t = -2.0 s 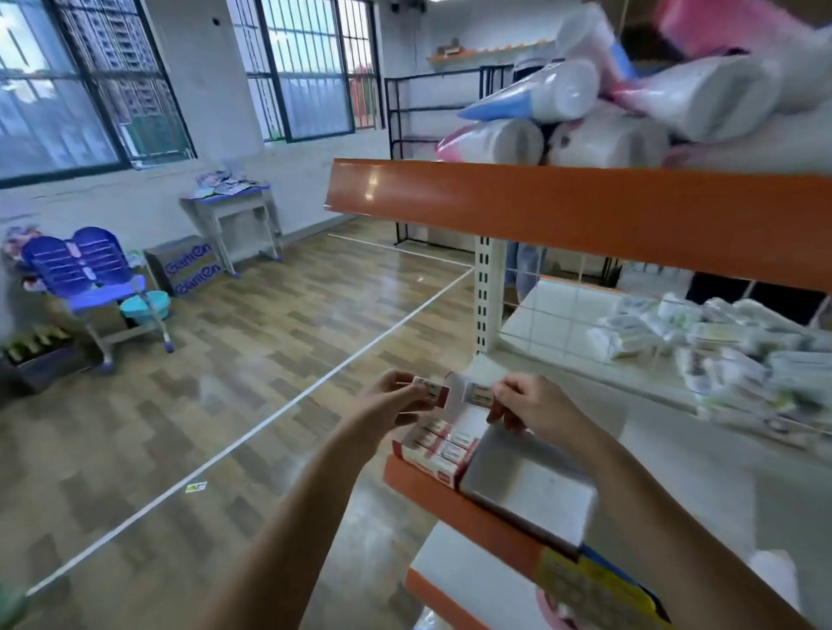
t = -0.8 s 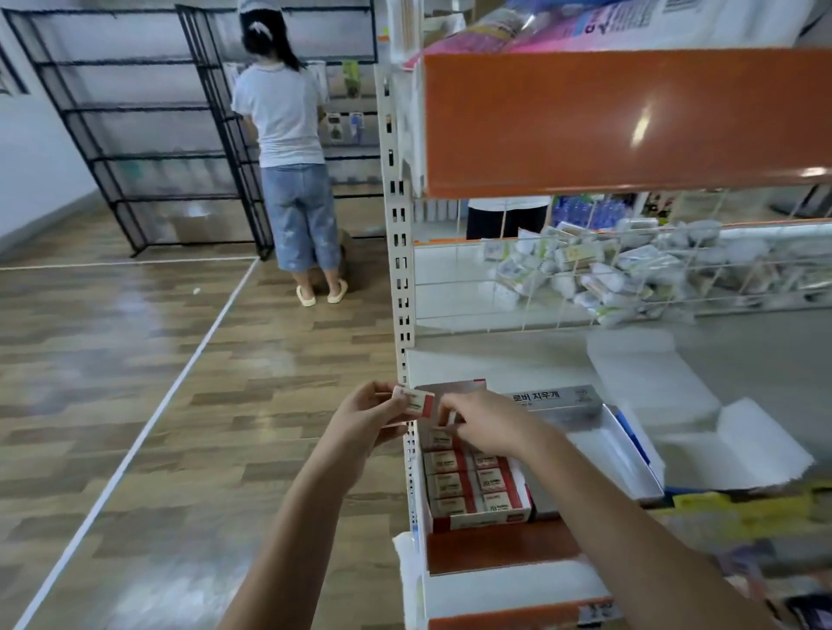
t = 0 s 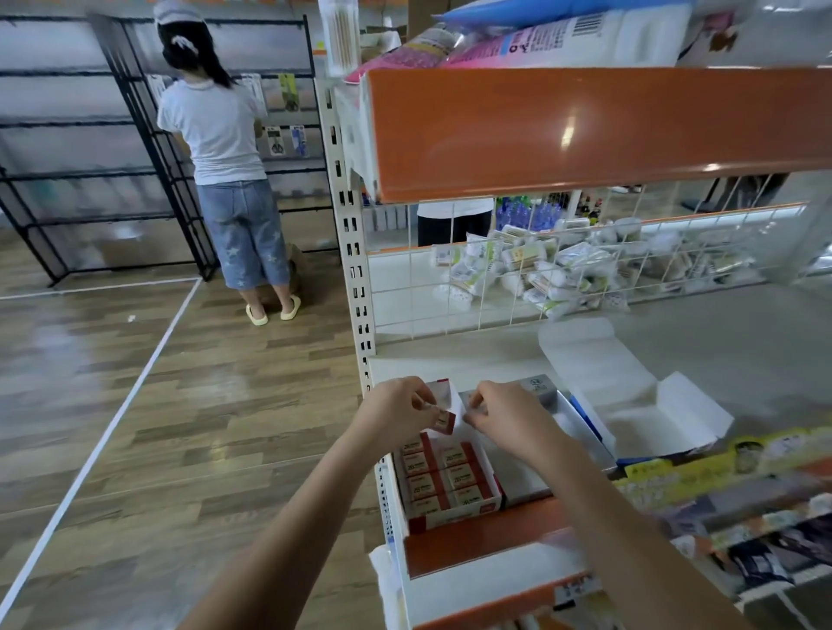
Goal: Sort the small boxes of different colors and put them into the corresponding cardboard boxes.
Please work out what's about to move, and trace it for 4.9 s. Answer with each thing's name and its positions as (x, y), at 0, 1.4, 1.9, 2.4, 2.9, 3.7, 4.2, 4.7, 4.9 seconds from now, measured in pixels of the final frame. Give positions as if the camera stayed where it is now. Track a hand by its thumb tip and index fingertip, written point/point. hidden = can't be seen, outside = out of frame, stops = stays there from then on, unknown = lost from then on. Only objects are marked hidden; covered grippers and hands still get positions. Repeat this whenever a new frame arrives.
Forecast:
left hand: (437, 407)/(433, 401) (444, 426)/(436, 426) (496, 366)/(494, 364) (776, 405)/(761, 376) outside outside outside outside outside
right hand: (463, 408)/(469, 401) (469, 408)/(467, 413) (505, 386)/(497, 376) (783, 401)/(778, 367) outside outside outside outside outside

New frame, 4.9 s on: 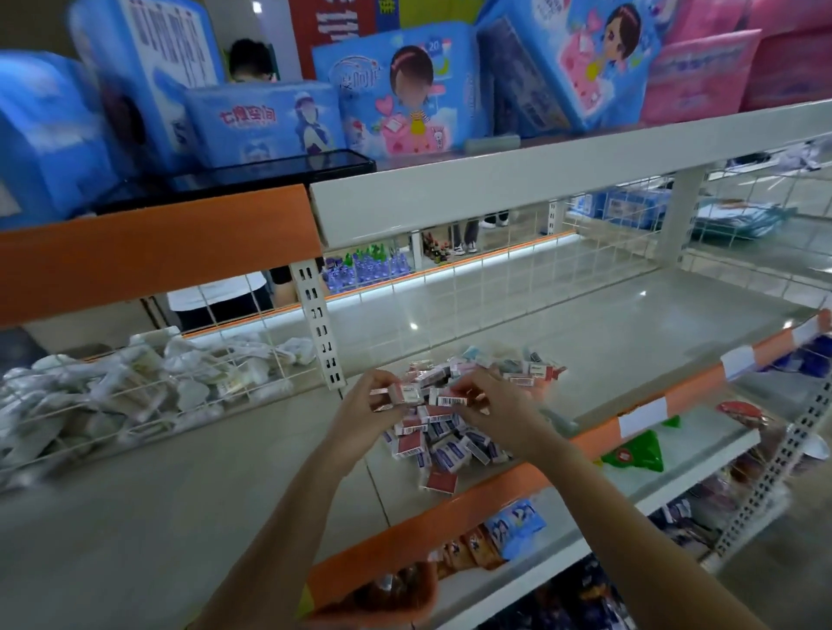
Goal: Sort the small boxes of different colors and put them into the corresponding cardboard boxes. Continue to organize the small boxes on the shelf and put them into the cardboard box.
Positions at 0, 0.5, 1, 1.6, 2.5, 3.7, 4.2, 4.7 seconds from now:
small red and white eraser box: (404, 394) (365, 426) (361, 428) (359, 435) outside outside outside outside
small red and white eraser box: (454, 401) (405, 419) (399, 422) (401, 432) (53, 582) outside outside hidden
left hand: (410, 404)/(402, 381) (367, 445)/(365, 420) (351, 426)/(365, 406) (370, 451)/(367, 413) outside outside outside outside
right hand: (452, 404)/(450, 387) (416, 414)/(412, 429) (409, 415)/(404, 432) (405, 428)/(399, 431) (60, 564)/(53, 579) outside outside outside

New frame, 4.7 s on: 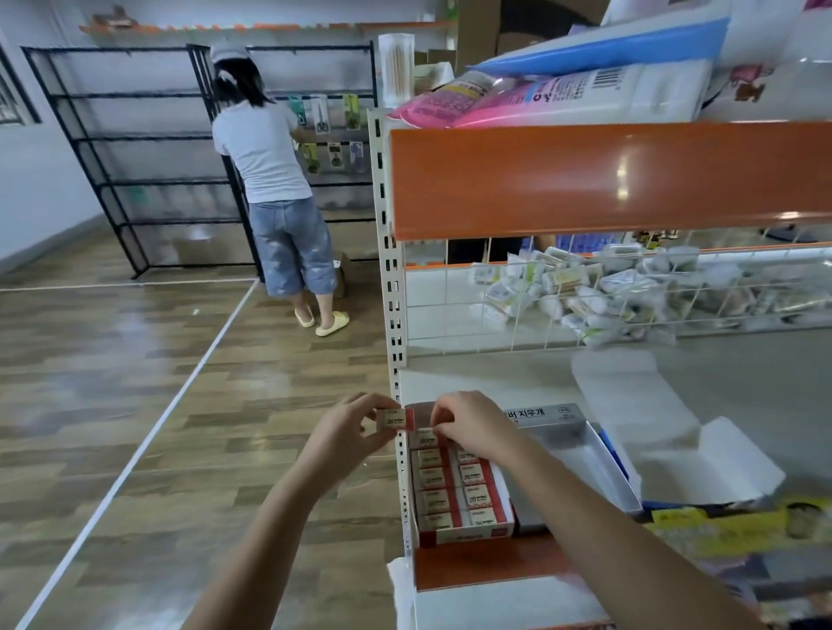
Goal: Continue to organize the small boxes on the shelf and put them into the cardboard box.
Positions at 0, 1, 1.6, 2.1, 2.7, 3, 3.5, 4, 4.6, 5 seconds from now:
small red and white eraser box: (394, 418) (463, 418) hidden hidden hidden hidden hidden hidden hidden hidden
left hand: (397, 432)/(401, 410) (466, 423)/(457, 406) (467, 431)/(462, 429) (509, 389)/(510, 372) outside outside outside outside outside outside
right hand: (435, 424)/(432, 424) (491, 437)/(498, 454) (481, 436)/(501, 455) (529, 422)/(521, 413) outside outside outside outside outside outside

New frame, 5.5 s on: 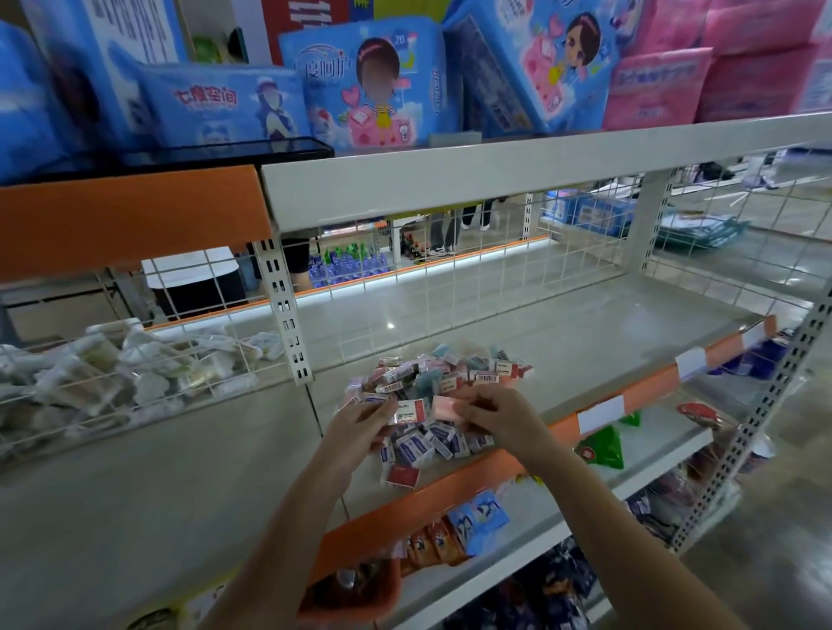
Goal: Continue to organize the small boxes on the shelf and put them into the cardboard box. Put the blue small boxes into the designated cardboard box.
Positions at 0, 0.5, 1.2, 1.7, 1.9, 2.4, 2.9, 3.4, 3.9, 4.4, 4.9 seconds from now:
small red and white eraser box: (408, 412) (276, 456) outside hidden hidden outside outside outside outside outside outside
small pink eraser box: (449, 408) (321, 449) outside outside outside outside outside outside outside stops
left hand: (395, 402)/(400, 412) (252, 454)/(266, 450) outside unknown
right hand: (454, 410)/(449, 399) (332, 451)/(324, 440) outside outside outside outside outside outside outside outside outside

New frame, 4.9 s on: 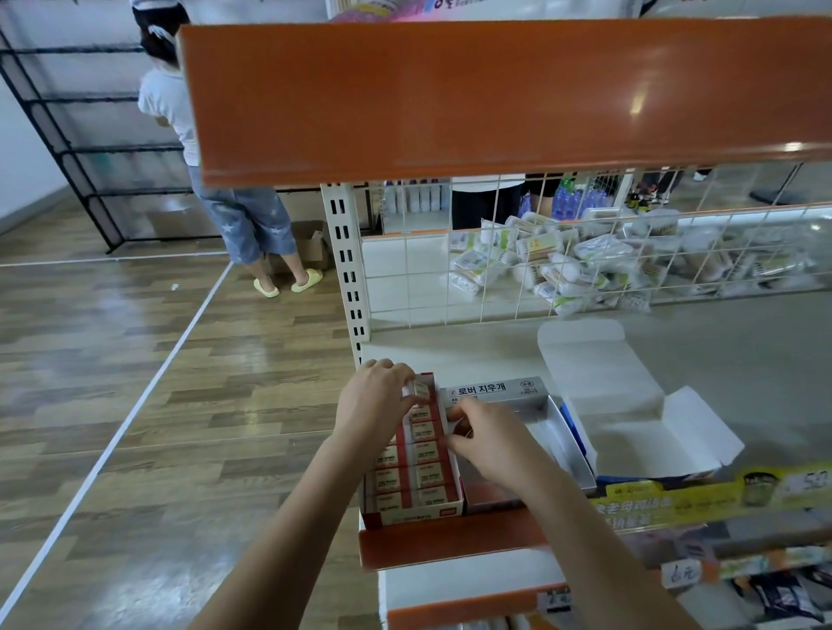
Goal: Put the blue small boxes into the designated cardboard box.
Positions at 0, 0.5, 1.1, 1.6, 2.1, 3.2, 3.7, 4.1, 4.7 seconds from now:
left hand: (426, 387)/(413, 363) (410, 381)/(400, 392) (444, 370)/(434, 363) (740, 395)/(719, 368) outside outside outside outside outside
right hand: (438, 428)/(441, 409) (438, 429)/(441, 411) (465, 398)/(457, 390) (767, 393)/(754, 363) outside outside outside outside outside

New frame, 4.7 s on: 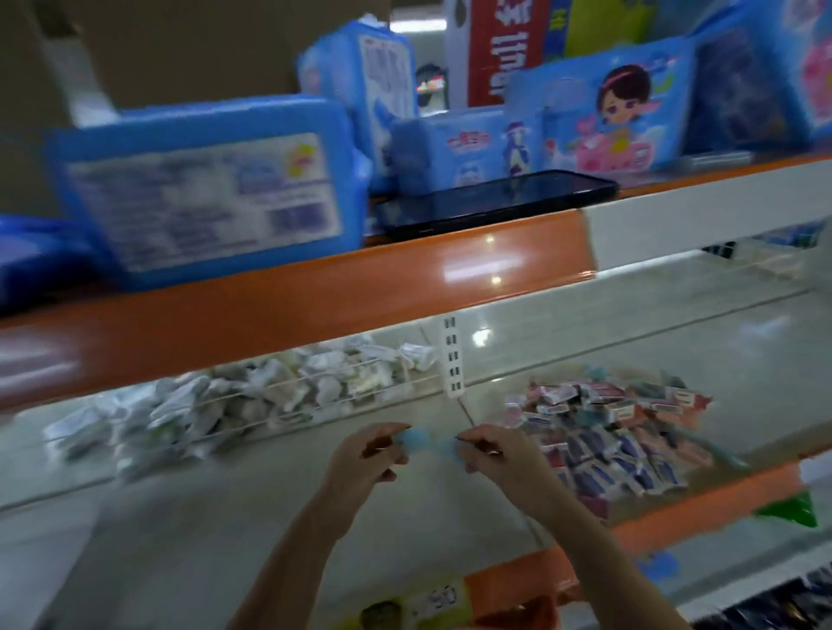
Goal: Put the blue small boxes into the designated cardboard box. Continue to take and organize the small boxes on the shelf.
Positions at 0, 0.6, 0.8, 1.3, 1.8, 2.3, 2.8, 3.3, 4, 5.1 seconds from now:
small light blue eraser box: (412, 439) outside outside outside outside outside outside outside outside outside
small light blue eraser box: (452, 448) outside outside outside outside outside outside stops
left hand: (399, 445)/(409, 428) outside outside outside outside outside outside outside outside outside
right hand: (458, 448)/(452, 444) outside outside outside outside outside outside outside outside outside

